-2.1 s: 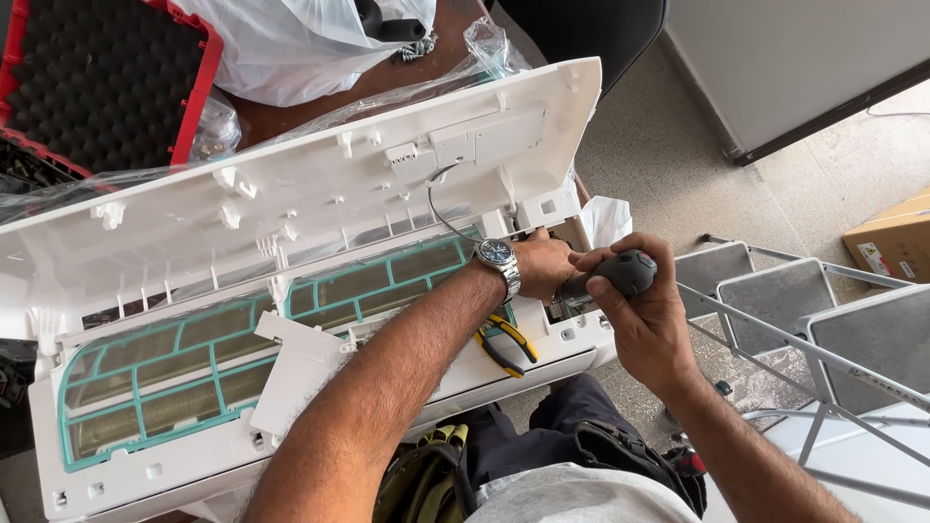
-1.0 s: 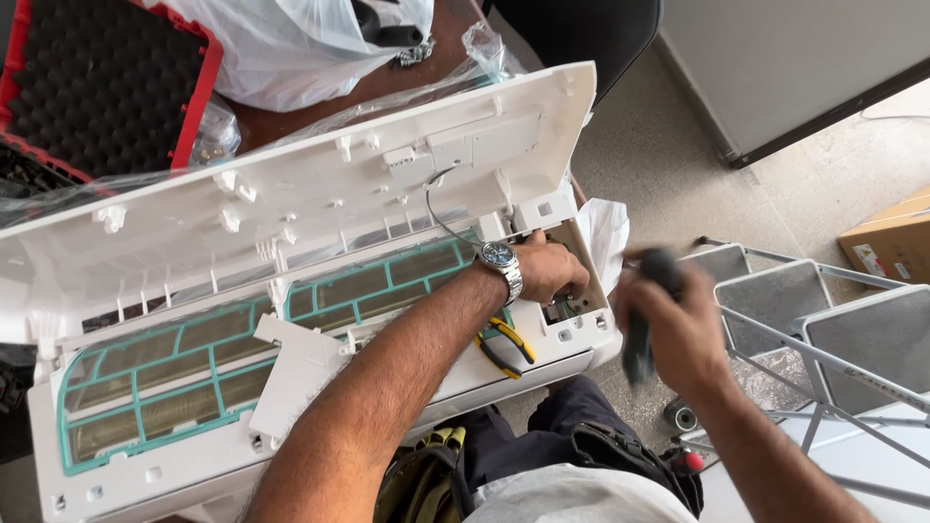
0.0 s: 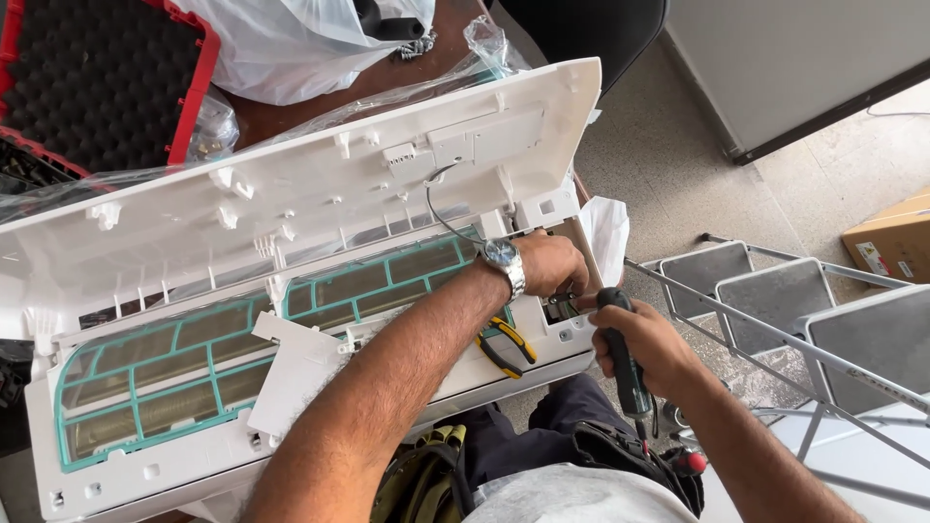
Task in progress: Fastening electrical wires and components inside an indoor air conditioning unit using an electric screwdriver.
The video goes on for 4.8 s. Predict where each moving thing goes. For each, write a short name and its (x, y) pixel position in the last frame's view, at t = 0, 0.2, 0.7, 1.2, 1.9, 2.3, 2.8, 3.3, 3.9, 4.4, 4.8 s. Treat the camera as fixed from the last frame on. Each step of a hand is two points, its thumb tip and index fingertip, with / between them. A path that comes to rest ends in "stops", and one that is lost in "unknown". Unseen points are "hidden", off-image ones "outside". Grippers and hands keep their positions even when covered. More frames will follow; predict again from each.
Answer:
dark grey electric screwdriver: (623, 356) (645, 331) (651, 297) (633, 296) (606, 293) (597, 293) (600, 295) (596, 297) (592, 296) (589, 296) (579, 294)
right hand: (591, 317)/(589, 320) (631, 286)/(623, 298) (661, 300)/(656, 287) (627, 310)/(632, 283) (599, 310)/(605, 278) (592, 310)/(604, 276) (592, 310)/(604, 281) (593, 309)/(609, 280) (589, 309)/(606, 278) (586, 307)/(601, 280) (566, 310)/(586, 275)

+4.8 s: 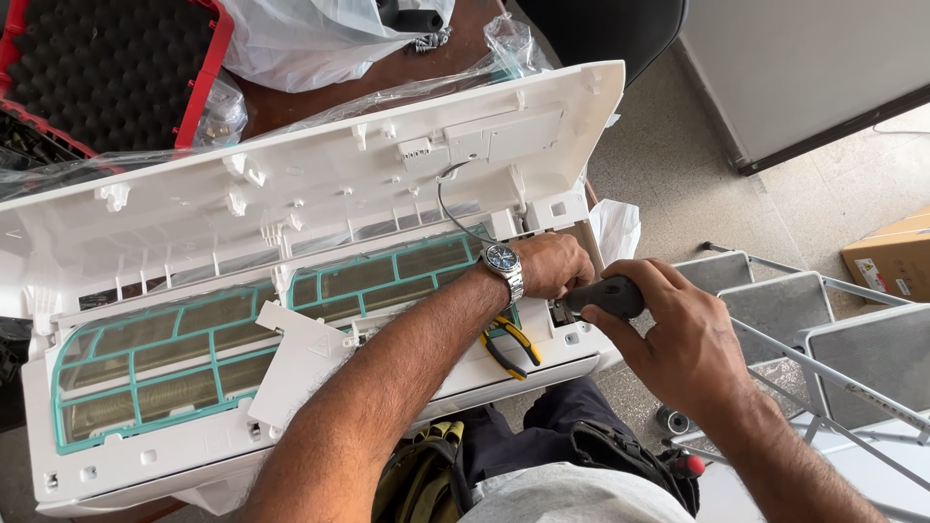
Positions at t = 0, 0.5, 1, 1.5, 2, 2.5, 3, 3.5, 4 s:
dark grey electric screwdriver: (603, 298) (598, 299) (583, 314) (650, 299) (655, 301) (652, 294) (650, 297) (653, 297) (623, 298)
left hand: (560, 285)/(575, 296) (560, 285)/(574, 296) (565, 287)/(573, 294) (565, 286)/(583, 298) (578, 281)/(581, 278) (583, 295)/(573, 295) (584, 295)/(573, 296) (581, 289)/(565, 297) (574, 292)/(577, 281)
right hand: (590, 313)/(611, 278) (582, 312)/(603, 284) (569, 339)/(578, 291) (650, 314)/(668, 278) (657, 315)/(672, 280) (651, 311)/(666, 277) (649, 311)/(664, 278) (653, 309)/(667, 275) (611, 313)/(632, 278)

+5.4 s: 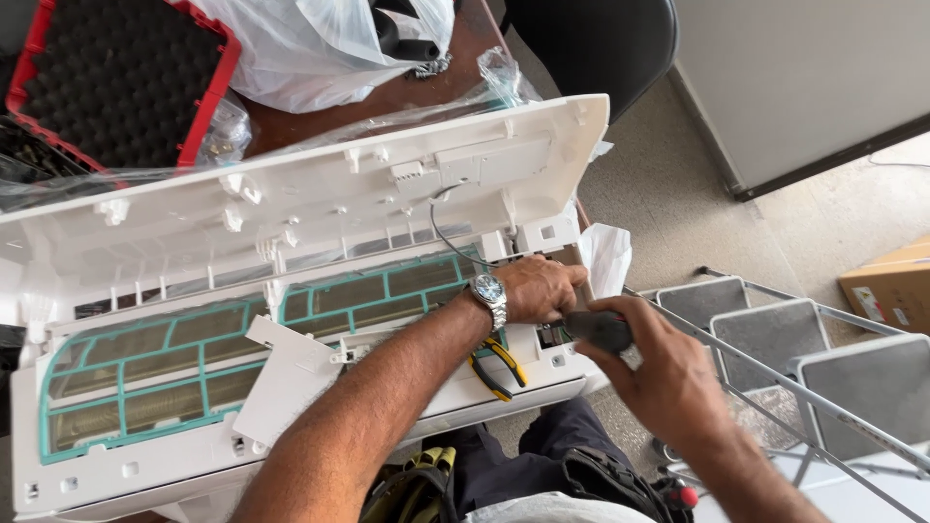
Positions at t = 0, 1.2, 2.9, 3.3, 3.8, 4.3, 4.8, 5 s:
dark grey electric screwdriver: (596, 328) (859, 316) hidden hidden hidden hidden hidden hidden
left hand: (567, 318)/(556, 320) (598, 325)/(596, 326) (558, 442)/(559, 432) (512, 453)/(510, 442) (413, 376)/(412, 373) (418, 348)/(420, 333) (421, 357)/(432, 346) (414, 358)/(422, 358)
right hand: (588, 352)/(607, 310) outside/(902, 302) unknown

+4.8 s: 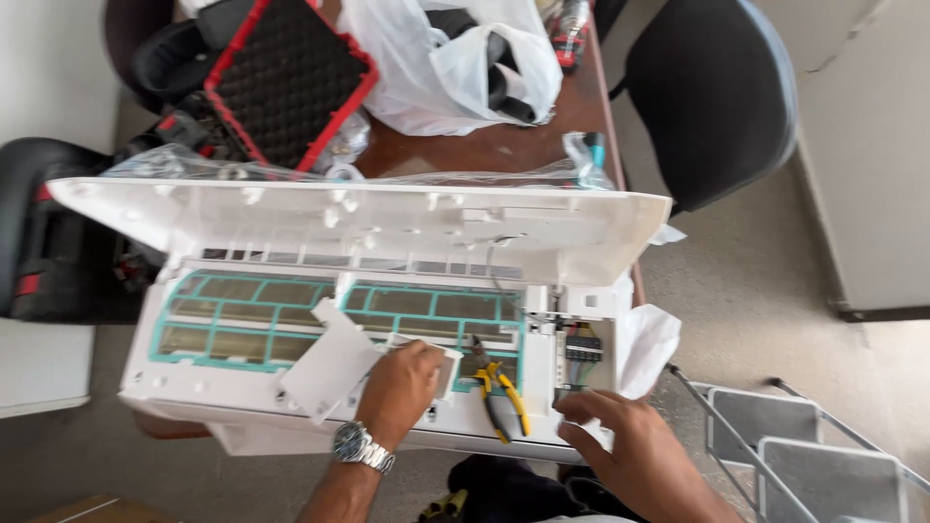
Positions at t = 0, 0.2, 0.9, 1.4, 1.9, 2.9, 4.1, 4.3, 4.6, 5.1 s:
white box-shaped plastic terminal cover: (440, 365) (440, 365) (406, 367) (476, 368) (595, 404) (594, 361) (588, 347) stops
small metal screw: hidden hidden (357, 388) (395, 388) hidden hidden hidden hidden hidden hidden
left hand: (429, 370)/(441, 365) (423, 369)/(430, 372) (356, 393)/(356, 383) (394, 354)/(381, 392) (502, 377)/(498, 401) (572, 377)/(553, 405) (576, 390)/(561, 335) (577, 390)/(565, 331) (575, 385)/(566, 330) (574, 384)/(567, 323)
right hand: (561, 428)/(559, 413) (483, 399)/(479, 391) (422, 354)/(430, 352) (502, 363)/(510, 372) (622, 402)/(620, 397) (617, 411)/(621, 374) (592, 393)/(597, 363) (599, 392)/(600, 354) (601, 396)/(602, 343) (604, 392)/(605, 336)

